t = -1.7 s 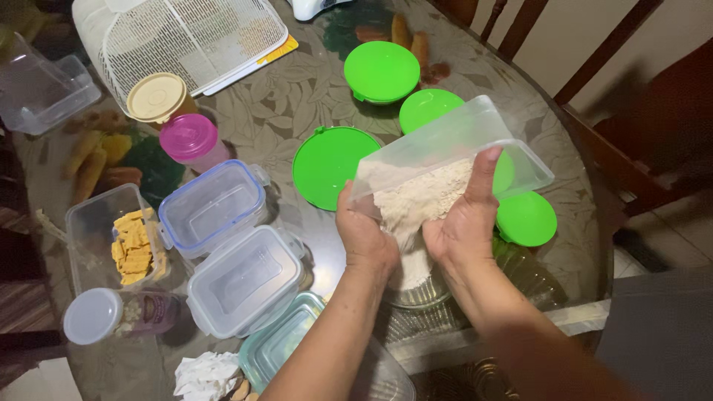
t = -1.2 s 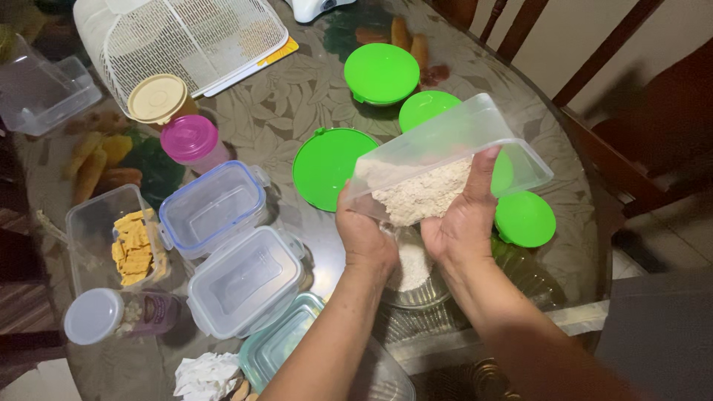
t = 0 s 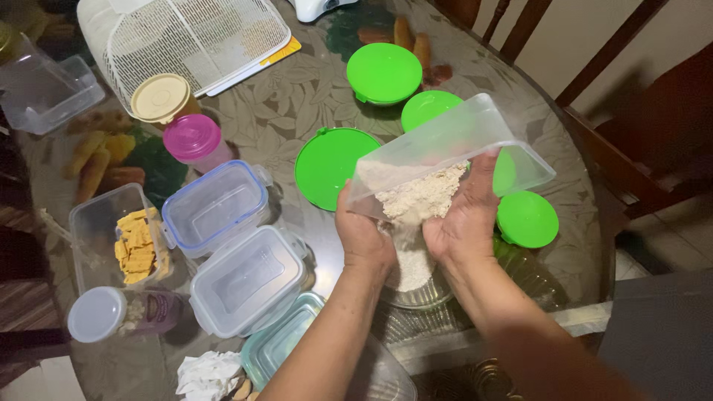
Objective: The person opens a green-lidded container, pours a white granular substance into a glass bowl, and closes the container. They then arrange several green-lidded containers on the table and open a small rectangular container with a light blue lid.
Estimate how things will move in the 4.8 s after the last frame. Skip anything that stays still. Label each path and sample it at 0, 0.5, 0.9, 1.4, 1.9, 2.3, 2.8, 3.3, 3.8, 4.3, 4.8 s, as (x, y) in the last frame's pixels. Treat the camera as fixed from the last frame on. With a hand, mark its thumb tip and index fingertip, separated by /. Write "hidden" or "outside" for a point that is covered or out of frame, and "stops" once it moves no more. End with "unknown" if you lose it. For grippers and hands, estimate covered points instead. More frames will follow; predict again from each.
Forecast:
clear rectangular plastic container: (449, 159) (449, 161) (447, 162) (447, 161) (444, 168) (443, 170) (445, 173) (448, 174) stops
right hand: (499, 154)/(466, 128) (500, 155)/(466, 129) (496, 154)/(468, 130) (494, 152)/(471, 138) (494, 162)/(453, 148) (492, 164)/(456, 151) (485, 169)/(464, 141) stops

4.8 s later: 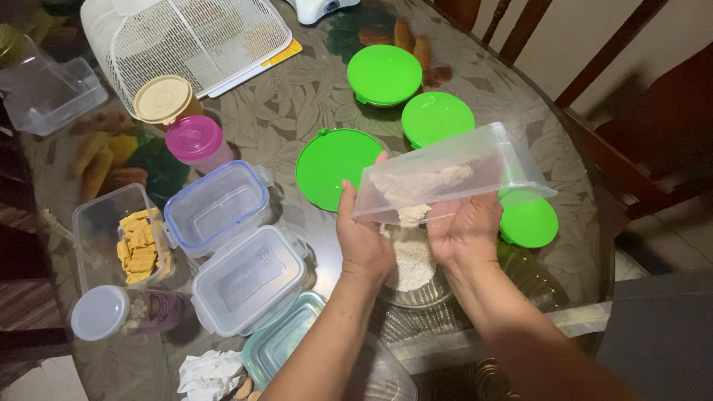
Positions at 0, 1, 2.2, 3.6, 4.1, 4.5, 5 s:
clear rectangular plastic container: (452, 175) (449, 172) (454, 177) (461, 178) (458, 182) (453, 183) (448, 191)
left hand: (345, 183)/(380, 159) (349, 184)/(373, 169) (348, 183)/(383, 163) (349, 180)/(383, 160) (348, 177)/(386, 158) (344, 184)/(382, 163) (338, 191)/(370, 174)
right hand: (485, 166)/(464, 142) (486, 168)/(472, 146) (488, 167)/(467, 147) (495, 168)/(472, 144) (481, 174)/(471, 152) (493, 164)/(474, 149) (471, 188)/(464, 162)

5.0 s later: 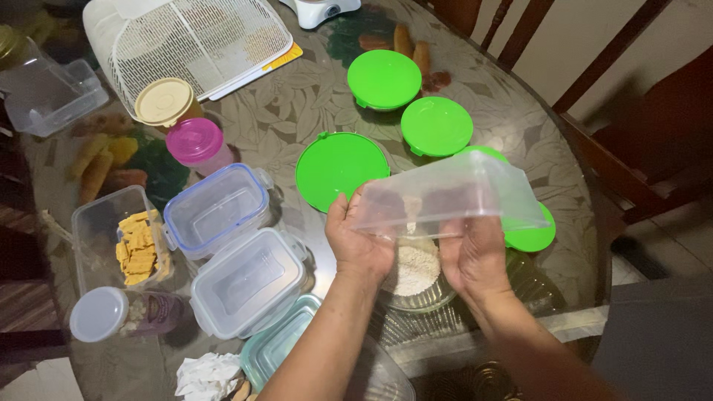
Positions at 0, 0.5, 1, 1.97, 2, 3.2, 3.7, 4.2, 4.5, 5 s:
clear rectangular plastic container: (448, 196) (441, 203) (436, 214) (450, 254) (451, 257) (459, 263) (457, 264) (463, 262) (460, 255) (463, 239)
left hand: (339, 195)/(371, 178) (328, 192)/(368, 179) (332, 188)/(376, 180) (339, 191)/(384, 178) (338, 191)/(382, 178) (358, 182)/(389, 164) (356, 185)/(393, 166) (362, 186)/(395, 166) (366, 183)/(398, 163) (383, 195)/(415, 164)
right hand: (471, 193)/(465, 167) (485, 241)/(484, 178) (487, 257)/(487, 192) (488, 283)/(495, 237) (490, 285)/(494, 240) (498, 282)/(486, 243) (495, 282)/(489, 241) (491, 283)/(494, 234) (488, 282)/(490, 228) (480, 265)/(481, 205)

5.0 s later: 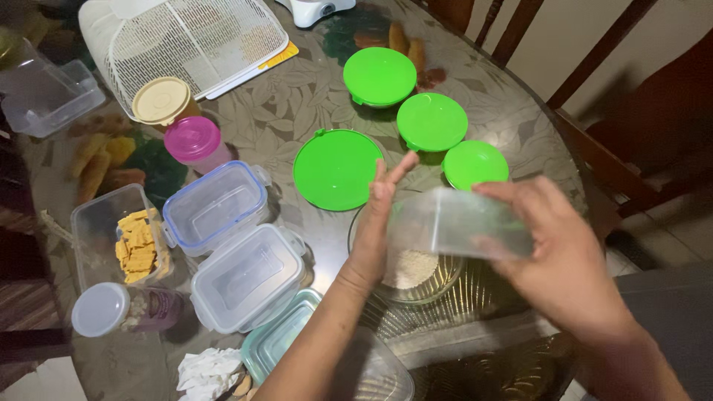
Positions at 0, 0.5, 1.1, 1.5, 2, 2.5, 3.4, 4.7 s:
clear rectangular plastic container: (457, 226) (423, 186) (419, 194) (420, 198) (444, 222) (432, 241) (423, 233) (498, 275)
clear rectangular plastic lid: (367, 368) (367, 368) (367, 368) (367, 368) (367, 368) (367, 368) (367, 368) (363, 390)
left hand: (378, 184)/(410, 155) (333, 187)/(381, 173) (331, 197)/(377, 182) (335, 196)/(381, 181) (345, 184)/(401, 171) (331, 187)/(375, 158) (324, 201)/(374, 168) (351, 345)/(357, 331)
right hand: (474, 251)/(474, 192) (529, 181)/(502, 129) (521, 197)/(466, 172) (514, 204)/(459, 177) (446, 238)/(465, 191) (445, 255)/(473, 211) (427, 276)/(481, 230) (521, 290)/(515, 278)

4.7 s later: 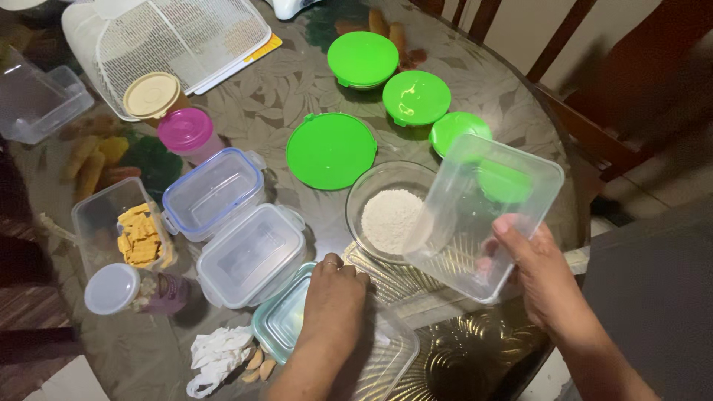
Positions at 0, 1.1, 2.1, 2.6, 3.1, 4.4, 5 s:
clear rectangular plastic container: (483, 217) (505, 290) (518, 284) (500, 297) (415, 340) (402, 294) (402, 294)
clear rectangular plastic lid: (370, 348) (401, 344) (509, 292) (492, 302) (410, 345) (402, 296) (402, 296)
round clear glass bowl: (398, 213) (398, 213) (398, 213) (398, 213) (398, 213) (405, 201) (402, 199)
left hand: (354, 297)/(359, 286) (405, 290)/(405, 283) (471, 282)/(472, 263) (446, 287)/(452, 276) (443, 246)/(422, 226) (350, 164)/(364, 170) (344, 168)/(358, 167)
right hand: (505, 224)/(499, 220) (547, 294)/(557, 296) (556, 244)/(558, 236) (539, 262)/(534, 247) (463, 319)/(455, 308) (438, 161)/(427, 161) (433, 157)/(421, 156)

